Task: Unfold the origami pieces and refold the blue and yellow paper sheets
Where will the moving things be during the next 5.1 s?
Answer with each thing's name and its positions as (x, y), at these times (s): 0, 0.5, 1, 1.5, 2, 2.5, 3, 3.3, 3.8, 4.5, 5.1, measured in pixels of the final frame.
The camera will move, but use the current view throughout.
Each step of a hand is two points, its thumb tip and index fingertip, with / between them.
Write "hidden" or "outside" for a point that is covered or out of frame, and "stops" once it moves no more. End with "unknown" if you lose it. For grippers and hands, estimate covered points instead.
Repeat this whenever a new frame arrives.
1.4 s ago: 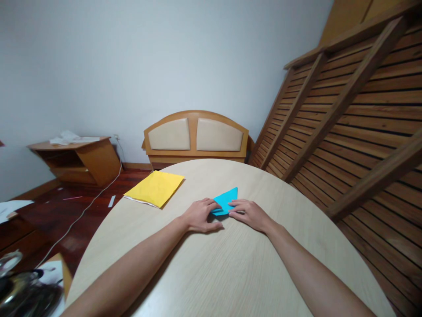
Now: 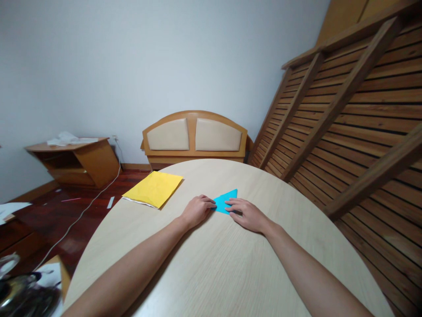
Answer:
left hand: (214, 207)/(219, 208) (219, 216)/(222, 204) (216, 211)/(219, 212) (209, 201)/(210, 202) (219, 219)/(223, 214) (222, 225)/(228, 213) unknown
right hand: (230, 214)/(224, 212) (226, 218)/(220, 214) (226, 216)/(220, 214) (226, 217)/(221, 214) (224, 216)/(221, 201) (227, 214)/(227, 197) (251, 197)/(252, 188) (231, 205)/(225, 201) (227, 212)/(221, 207) (226, 214)/(222, 210) (225, 214)/(220, 207)

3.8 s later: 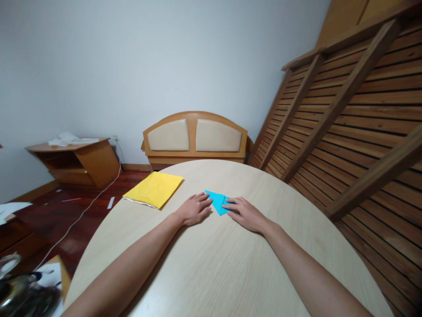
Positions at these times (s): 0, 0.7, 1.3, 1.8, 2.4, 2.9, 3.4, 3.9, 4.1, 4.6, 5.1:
left hand: (211, 210)/(214, 202) (212, 207)/(216, 204) (221, 215)/(224, 213) (218, 217)/(219, 207) (215, 216)/(221, 211) (217, 215)/(220, 212) (216, 212)/(219, 212) (218, 211)/(220, 211) (217, 212)/(219, 209) (214, 204)/(215, 192) (218, 206)/(213, 187)
right hand: (227, 213)/(221, 207) (226, 214)/(222, 211) (225, 214)/(220, 208) (228, 215)/(220, 212) (229, 215)/(224, 212) (228, 214)/(224, 210) (225, 212)/(222, 211) (224, 211)/(221, 210) (224, 210)/(221, 210) (228, 203)/(224, 202) (231, 199)/(226, 197)

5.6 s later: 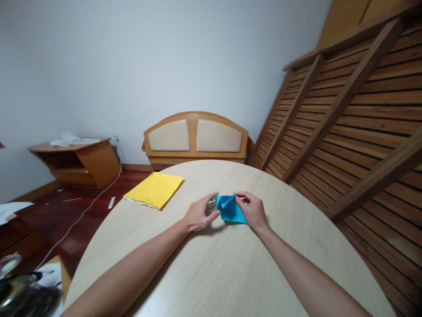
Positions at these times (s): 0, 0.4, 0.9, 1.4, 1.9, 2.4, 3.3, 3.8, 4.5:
blue origami paper: (230, 209) (229, 212) (228, 217) (228, 217) (222, 209) (228, 222) (226, 232) (227, 227) (222, 217)
left hand: (220, 213)/(219, 194) (215, 203)/(222, 202) (218, 206)/(220, 203) (217, 206)/(216, 207) (211, 198)/(213, 199) (217, 206)/(219, 207) (220, 212)/(220, 214) (219, 208)/(218, 211) (212, 205)/(212, 205)
right hand: (236, 196)/(232, 194) (236, 196)/(232, 194) (231, 201)/(229, 198) (233, 198)/(230, 195) (229, 204)/(228, 198) (229, 204)/(229, 205) (224, 213)/(223, 213) (227, 204)/(225, 209) (220, 223)/(216, 209)

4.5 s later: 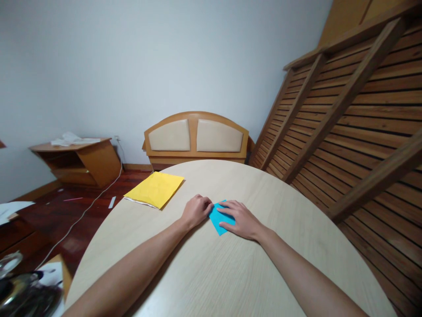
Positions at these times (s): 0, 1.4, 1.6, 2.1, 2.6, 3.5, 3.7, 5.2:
blue origami paper: (223, 217) (222, 206) (222, 206) (222, 206) (222, 207) (223, 211) (223, 213) (226, 217)
left hand: (212, 205)/(212, 205) (216, 213)/(220, 206) (218, 218)/(221, 204) (218, 217)/(222, 211) (218, 218)/(223, 214) (219, 220)/(219, 216) (218, 218)/(218, 217) (216, 213)/(221, 210)
right hand: (221, 223)/(217, 209) (225, 221)/(225, 201) (225, 221)/(224, 202) (227, 220)/(223, 209) (226, 219)/(222, 218) (229, 214)/(223, 214) (228, 212)/(225, 212) (230, 207)/(224, 200)

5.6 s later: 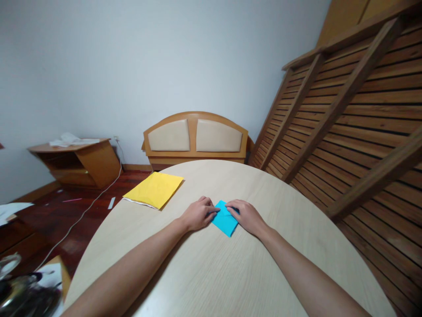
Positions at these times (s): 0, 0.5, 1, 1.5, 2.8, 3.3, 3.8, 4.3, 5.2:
left hand: (216, 214)/(221, 210) (218, 215)/(224, 211) (217, 216)/(224, 210) (218, 218)/(225, 211) (223, 225)/(229, 216) (224, 227)/(230, 216) (227, 230)/(232, 215) stops
right hand: (227, 207)/(223, 207) (227, 211)/(221, 208) (226, 213)/(219, 206) (227, 212)/(222, 204) (232, 206)/(236, 198) (234, 204)/(236, 195) (231, 206)/(235, 198) (233, 205)/(236, 197) (233, 204)/(227, 203)

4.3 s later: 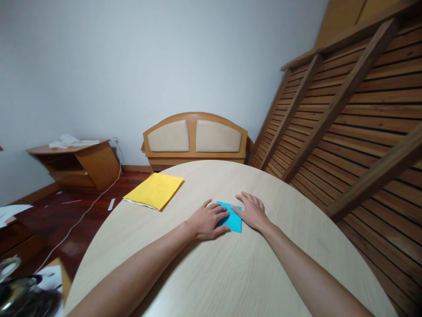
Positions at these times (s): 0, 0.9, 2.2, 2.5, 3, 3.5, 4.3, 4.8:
blue origami paper: (230, 217) (231, 216) (226, 214) (226, 215) (225, 214) (224, 212) (224, 209) (224, 207)
left hand: (231, 231)/(232, 216) (230, 231)/(233, 215) (212, 211)/(214, 213) (219, 224)/(226, 208) (219, 228)/(227, 210) (219, 221)/(222, 207) (219, 221)/(222, 214) (211, 213)/(213, 214)
right hand: (233, 205)/(236, 198) (234, 204)/(228, 203) (230, 212)/(224, 210) (230, 213)/(224, 209) (228, 225)/(223, 210) (228, 227)/(223, 208) (235, 214)/(224, 208) (236, 213)/(225, 207)

